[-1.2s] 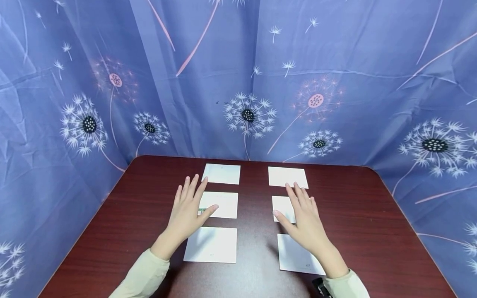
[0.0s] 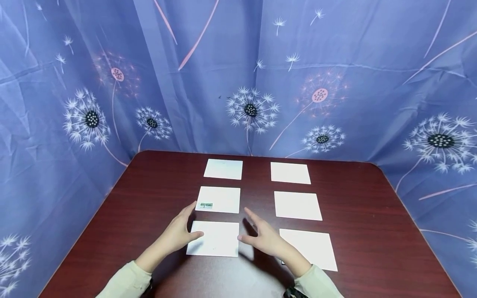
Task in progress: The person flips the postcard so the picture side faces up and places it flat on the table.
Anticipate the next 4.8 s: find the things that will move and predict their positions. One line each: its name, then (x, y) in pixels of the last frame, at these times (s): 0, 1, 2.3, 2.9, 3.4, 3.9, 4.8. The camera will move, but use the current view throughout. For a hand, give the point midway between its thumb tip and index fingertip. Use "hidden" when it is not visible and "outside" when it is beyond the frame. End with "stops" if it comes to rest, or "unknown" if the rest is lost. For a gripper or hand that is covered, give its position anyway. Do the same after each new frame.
red postcard with white back: (213, 238) (213, 238) (214, 233) (215, 225) (214, 220) stops
left hand: (201, 218) (199, 231) (196, 227) (193, 219) (192, 215) (190, 210) (194, 214)
right hand: (244, 222) (238, 235) (240, 228) (242, 222) (242, 219) stops

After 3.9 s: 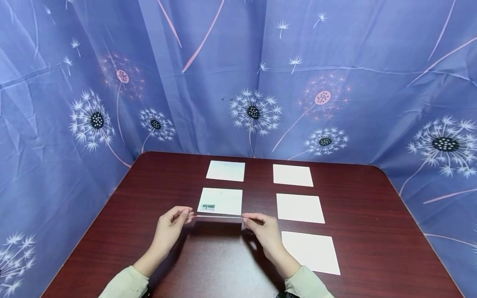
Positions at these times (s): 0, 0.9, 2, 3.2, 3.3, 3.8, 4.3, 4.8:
red postcard with white back: (218, 218) (217, 221) (214, 238) stops
left hand: (192, 211) (196, 215) (198, 232) (198, 235) (198, 235) (200, 224) (200, 202) (206, 194)
right hand: (245, 218) (245, 220) (240, 241) (239, 243) (239, 242) (237, 236) (242, 204) (242, 195)

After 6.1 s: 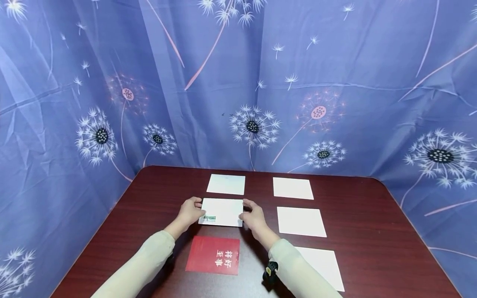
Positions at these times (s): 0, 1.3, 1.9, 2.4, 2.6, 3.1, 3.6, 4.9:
green postcard with white back: (221, 212) (221, 199) (222, 201) (221, 201) (222, 202) (221, 205) (221, 211) (222, 213)
left hand: (205, 207) (202, 196) (201, 195) (203, 199) (203, 200) (204, 202) (206, 210) (207, 210)
right hand: (244, 208) (244, 201) (248, 199) (246, 200) (245, 200) (244, 204) (242, 212) (241, 214)

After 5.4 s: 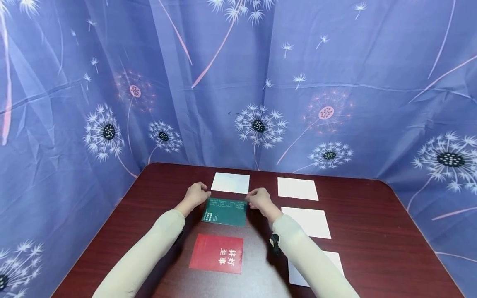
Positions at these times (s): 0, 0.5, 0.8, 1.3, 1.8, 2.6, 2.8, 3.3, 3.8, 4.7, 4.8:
blue postcard with small text: (230, 183) (230, 183) (231, 183) (232, 183) (230, 182) (230, 177) stops
left hand: (211, 191) (213, 176) (217, 176) (218, 176) (214, 179) (215, 173) (215, 173) (215, 171) (215, 167) (215, 173) (215, 173)
right hand: (249, 197) (255, 180) (251, 181) (251, 182) (251, 182) (251, 178) (251, 177) (253, 176) (257, 174) (253, 174) (253, 174)

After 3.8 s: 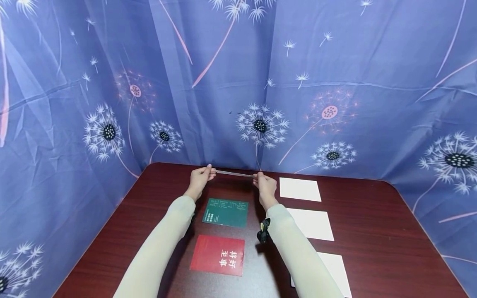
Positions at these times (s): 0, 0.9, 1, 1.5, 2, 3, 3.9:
blue postcard with small text: (234, 174) (232, 176) (232, 177) (233, 177) (233, 181) (233, 185) (233, 186)
left hand: (216, 168) (216, 173) (217, 174) (219, 176) (221, 180) (220, 182) (243, 179)
right hand: (259, 174) (255, 174) (255, 175) (253, 178) (252, 184) (250, 186) (261, 183)

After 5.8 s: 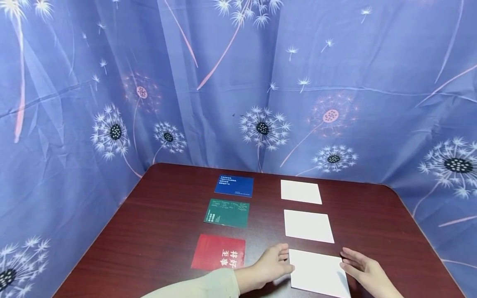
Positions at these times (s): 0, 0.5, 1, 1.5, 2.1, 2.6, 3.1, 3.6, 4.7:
blue postcard with large characters: (318, 273) (317, 273) (319, 273) (319, 274) (319, 269) (314, 262) (312, 256) (312, 252) (306, 256)
left hand: (294, 257) (295, 259) (293, 258) (292, 256) (295, 258) (292, 249) stops

